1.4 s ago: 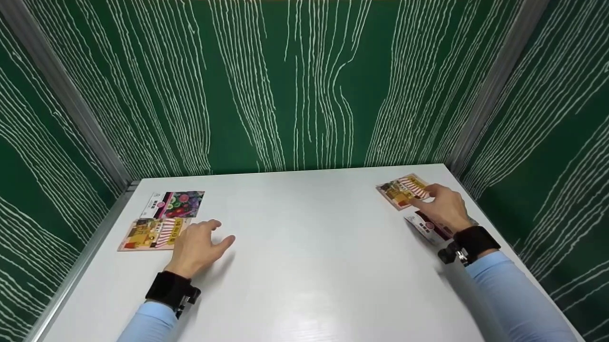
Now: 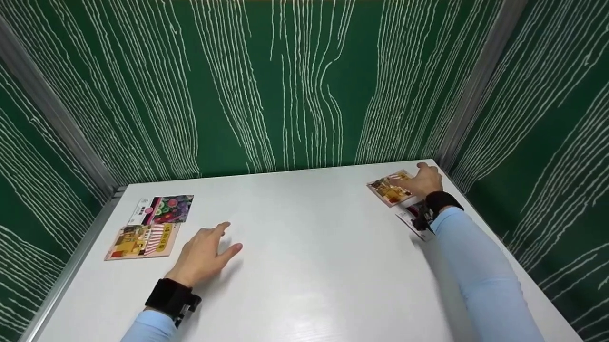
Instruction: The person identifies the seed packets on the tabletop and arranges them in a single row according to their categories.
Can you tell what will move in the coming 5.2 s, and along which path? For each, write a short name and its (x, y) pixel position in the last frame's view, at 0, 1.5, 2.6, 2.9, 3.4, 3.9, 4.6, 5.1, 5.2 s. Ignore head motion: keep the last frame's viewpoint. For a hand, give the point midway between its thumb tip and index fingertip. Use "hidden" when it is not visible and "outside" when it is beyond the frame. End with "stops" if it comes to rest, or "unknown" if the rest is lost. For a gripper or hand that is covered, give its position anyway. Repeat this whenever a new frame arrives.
pink seed packet with striped awning: (394, 188) (392, 188) (397, 177) (395, 173) (377, 173) (358, 175) (332, 181) (304, 202) (299, 203)
left hand: (247, 232) (249, 240) (249, 238) (249, 237) (253, 231) (256, 225) (276, 217) (275, 210) (273, 207)
right hand: (418, 171) (415, 181) (417, 176) (413, 171) (395, 170) (374, 170) (350, 178) (321, 196) (317, 199)

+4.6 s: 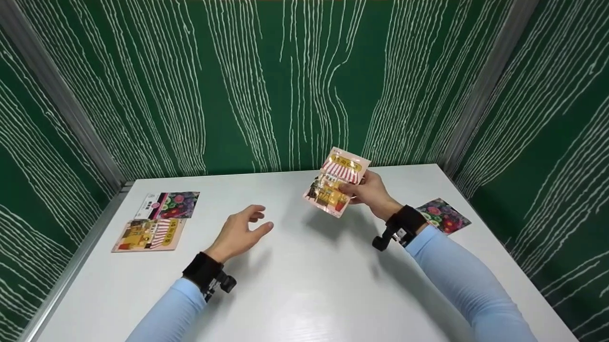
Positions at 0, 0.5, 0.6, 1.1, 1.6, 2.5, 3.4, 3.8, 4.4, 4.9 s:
pink seed packet with striped awning: (337, 181) (308, 201) (304, 202) (282, 220) (273, 227) (240, 246) (218, 263) stops
left hand: (281, 215) (279, 208) (278, 205) (276, 206) (272, 218) (239, 236) (213, 258) (213, 261) (204, 241) (187, 219)
right hand: (354, 179) (326, 196) (321, 199) (299, 213) (291, 222) (305, 226) (316, 230) (318, 232) stops

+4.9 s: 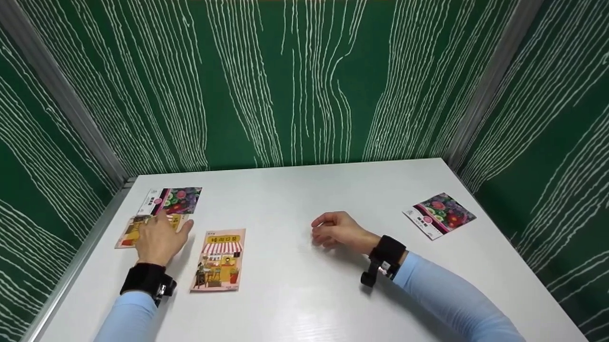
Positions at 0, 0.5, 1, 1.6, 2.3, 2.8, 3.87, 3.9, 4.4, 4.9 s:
pink seed packet with striped awning: (151, 231) (151, 231) (154, 230) (150, 233) (152, 233) (151, 228) (184, 209) (185, 208) (221, 207) (243, 208)
left hand: (189, 215) (178, 210) (168, 219) (162, 223) (148, 217) (148, 204) (170, 188) (172, 188) (208, 189) (231, 194)
right hand: (325, 229) (328, 226) (329, 226) (330, 228) (332, 228) (332, 228) (322, 228) (322, 228) (309, 233) (295, 231)

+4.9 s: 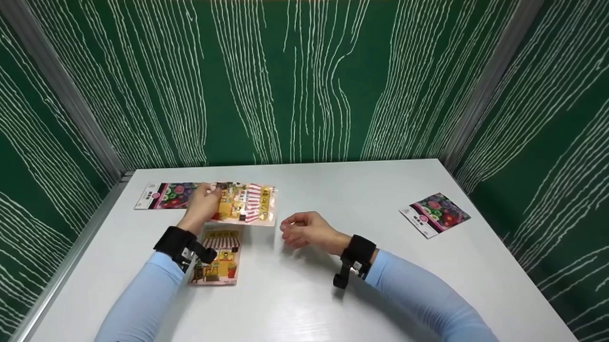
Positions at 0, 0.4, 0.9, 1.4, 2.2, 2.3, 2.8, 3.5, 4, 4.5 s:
pink seed packet with striped awning: (243, 203) (250, 207) (258, 208) (261, 209) (274, 235) (273, 239) (267, 247) stops
left hand: (231, 189) (239, 194) (245, 196) (251, 200) (264, 251) (264, 258) (260, 267) (260, 268) (258, 266) (257, 263)
right hand: (293, 227) (290, 222) (298, 219) (305, 208) (306, 209) (304, 212) (298, 221) stops

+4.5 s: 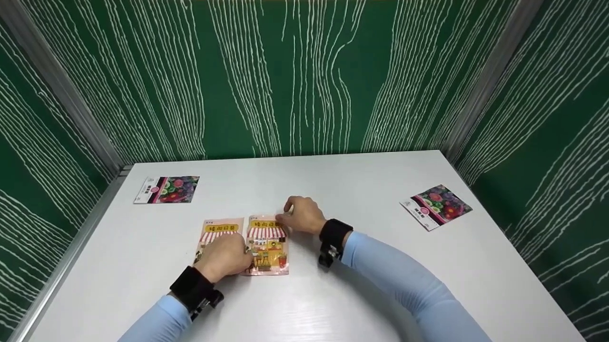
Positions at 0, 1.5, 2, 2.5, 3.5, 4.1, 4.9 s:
left hand: (257, 257) (264, 234) stops
right hand: (294, 213) (350, 184) (379, 179) (406, 179) (449, 195) (454, 197) (456, 193)

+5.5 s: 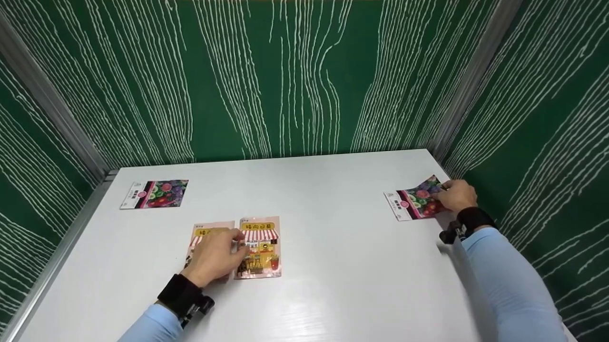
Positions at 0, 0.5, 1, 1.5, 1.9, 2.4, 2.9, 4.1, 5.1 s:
seed packet with colorful flowers and white label: (418, 200) (414, 194) (401, 188) (385, 188) (373, 192) (360, 197) (346, 208) (320, 215) (312, 233)
left hand: (259, 243) (259, 244) (272, 239) (279, 233) (286, 224) (301, 219) (313, 214) (322, 227) (307, 252)
right hand: (452, 189) (452, 186) (439, 178) (418, 178) (402, 181) (385, 183) (367, 189) (342, 187) (334, 204)

